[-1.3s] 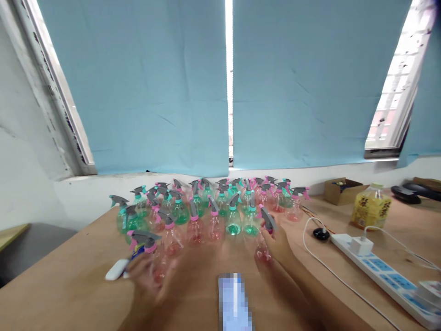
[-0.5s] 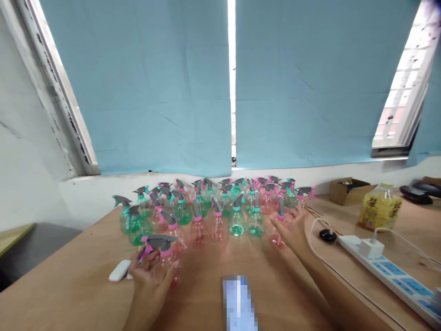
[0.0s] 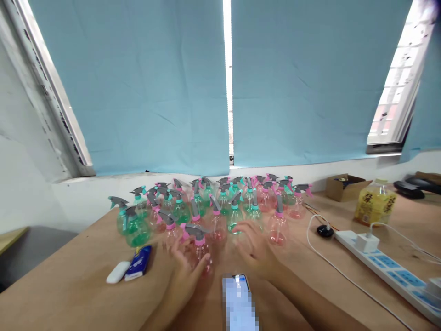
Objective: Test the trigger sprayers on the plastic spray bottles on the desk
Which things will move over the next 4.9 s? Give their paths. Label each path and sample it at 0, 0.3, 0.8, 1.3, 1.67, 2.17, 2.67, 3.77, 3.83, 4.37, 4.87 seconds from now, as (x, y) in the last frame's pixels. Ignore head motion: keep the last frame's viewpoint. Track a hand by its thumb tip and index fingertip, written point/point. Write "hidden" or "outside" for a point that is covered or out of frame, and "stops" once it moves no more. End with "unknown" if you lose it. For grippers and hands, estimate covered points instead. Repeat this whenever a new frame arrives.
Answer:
pink spray bottle: (201, 253) (217, 245) (231, 247) (233, 247) (233, 247) (233, 248) (231, 247) (203, 253) (199, 255) (155, 263) (154, 260)
pink spray bottle: (172, 235) (172, 235) (172, 235) (172, 235) (172, 235) (172, 235) (172, 235) (172, 235) (172, 235) (169, 238) (183, 237)
left hand: (203, 255)/(183, 235) (220, 246)/(202, 225) (214, 242)/(211, 248) (207, 252)/(194, 260) (211, 250)/(201, 263) (212, 250)/(203, 265) (212, 251)/(203, 265) (210, 266)/(202, 237) (205, 268)/(197, 241) (163, 273)/(153, 260) (161, 273)/(153, 260)
right hand: (239, 244)/(235, 232) (213, 232)/(211, 220) (226, 232)/(218, 229) (229, 233)/(221, 232) (228, 233)/(219, 230) (228, 233)/(220, 232) (227, 233)/(220, 231) (201, 246)/(195, 230) (200, 252)/(192, 232) (167, 224)/(172, 209) (190, 213)/(188, 212)

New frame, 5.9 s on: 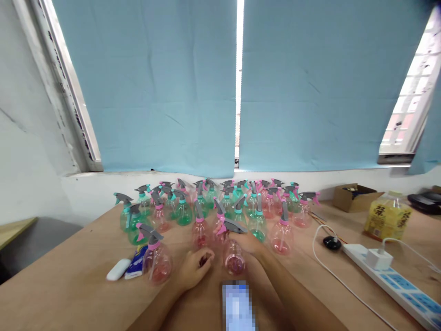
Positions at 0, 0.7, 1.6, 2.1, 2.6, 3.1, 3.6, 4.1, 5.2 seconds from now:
pink spray bottle: (234, 253) (235, 253) (235, 253) (235, 253) (233, 249) (200, 230) (177, 240) stops
pink spray bottle: (201, 230) (201, 230) (201, 230) (201, 230) (201, 230) (201, 230) (201, 230) (201, 230) (222, 249)
left hand: (212, 257)/(213, 261) (214, 265)/(215, 268) (215, 265)/(214, 268) (214, 264)/(214, 268) (215, 265)/(214, 269) (214, 266)/(213, 269) (214, 270)/(215, 270) (215, 267)/(215, 269) (214, 278)/(204, 286)
right hand: (228, 236)/(221, 233) (229, 236)/(222, 234) (230, 236)/(225, 234) (231, 237)/(223, 231) (233, 228)/(230, 227) (210, 206)/(209, 207) (174, 221)/(176, 221) (188, 208)/(191, 195) (224, 231)/(221, 225)

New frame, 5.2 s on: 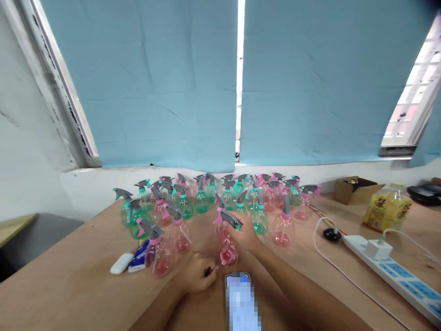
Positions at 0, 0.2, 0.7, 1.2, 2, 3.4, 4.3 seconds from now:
pink spray bottle: (227, 243) (232, 245) (234, 248) (234, 247) (234, 247) (202, 226) (200, 226)
pink spray bottle: (220, 209) (220, 209) (220, 209) (220, 209) (220, 209) (220, 209) (218, 219)
left hand: (216, 270)/(207, 278) (218, 270)/(207, 278) (218, 269)/(207, 278) (219, 268)/(209, 276) (220, 268)/(210, 276) (207, 252)/(208, 256) (210, 247)/(210, 239)
right hand: (225, 225)/(223, 218) (224, 230)/(222, 228) (229, 234)/(223, 234) (230, 234)/(223, 234) (228, 232)/(222, 232) (196, 214)/(199, 215) (218, 203)/(220, 187)

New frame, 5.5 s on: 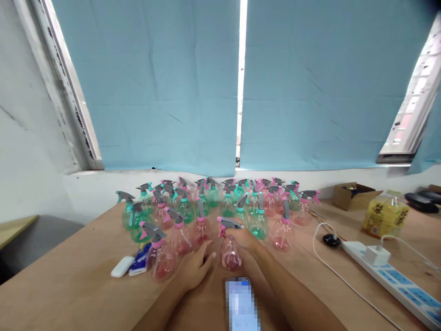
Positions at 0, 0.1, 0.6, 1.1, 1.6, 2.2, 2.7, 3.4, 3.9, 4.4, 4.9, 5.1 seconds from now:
pink spray bottle: (230, 248) (231, 248) (231, 248) (230, 248) (230, 248) (231, 248) (230, 247) (223, 228) (221, 223) stops
green spray bottle: (240, 214) (240, 214) (240, 214) (240, 214) (240, 214) (240, 214) (240, 214) (240, 214) (240, 214) (240, 214) (239, 217) (241, 224)
left hand: (213, 254)/(211, 243) (213, 255)/(212, 244) (214, 257)/(215, 249) (216, 259)/(216, 254) (216, 259)/(216, 262) stops
right hand: (226, 234)/(222, 236) (226, 234)/(221, 235) (228, 234)/(221, 234) (227, 234)/(219, 233) (227, 234)/(219, 232) (226, 233)/(218, 228) (224, 231)/(220, 228) (221, 222)/(223, 208) (217, 215)/(221, 205) (235, 216)/(239, 206) (235, 205)/(243, 193) (237, 209)/(237, 201)

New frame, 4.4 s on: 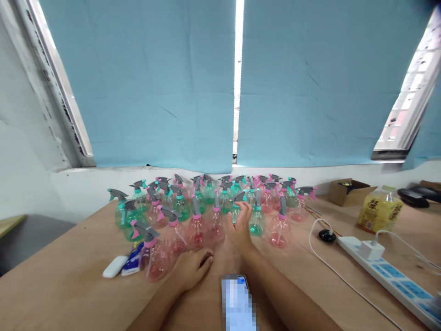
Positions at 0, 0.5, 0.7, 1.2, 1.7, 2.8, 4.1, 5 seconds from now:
green spray bottle: (236, 212) (235, 215) (236, 222) (237, 242) (236, 245) (232, 248) (234, 209) (234, 209)
right hand: (231, 214)/(235, 203) (231, 202)/(240, 191) (233, 207)/(233, 198) (229, 228)/(222, 227) (228, 230)/(221, 230) (226, 233)/(219, 232) (231, 212)/(244, 197) (255, 216)/(255, 213)

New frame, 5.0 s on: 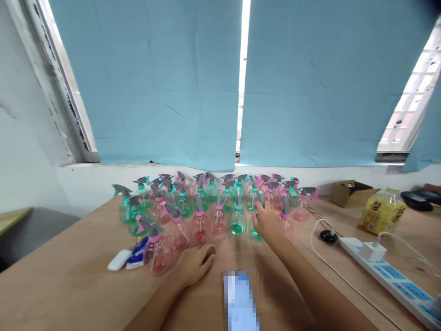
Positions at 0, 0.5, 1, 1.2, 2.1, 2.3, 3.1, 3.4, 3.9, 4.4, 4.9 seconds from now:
green spray bottle: (257, 221) (245, 244) (238, 242) (232, 242) (231, 246) (231, 247) (230, 246) (231, 246) (244, 244) (256, 229) (257, 220)
right hand: (257, 214)/(256, 212) (242, 234)/(248, 211) (229, 229)/(222, 218) (226, 227)/(221, 221) (226, 232)/(218, 227) (225, 231)/(220, 230) (224, 231)/(217, 229) (226, 232)/(218, 229) (241, 226)/(239, 227) (254, 224)/(262, 211) (257, 224)/(263, 209)

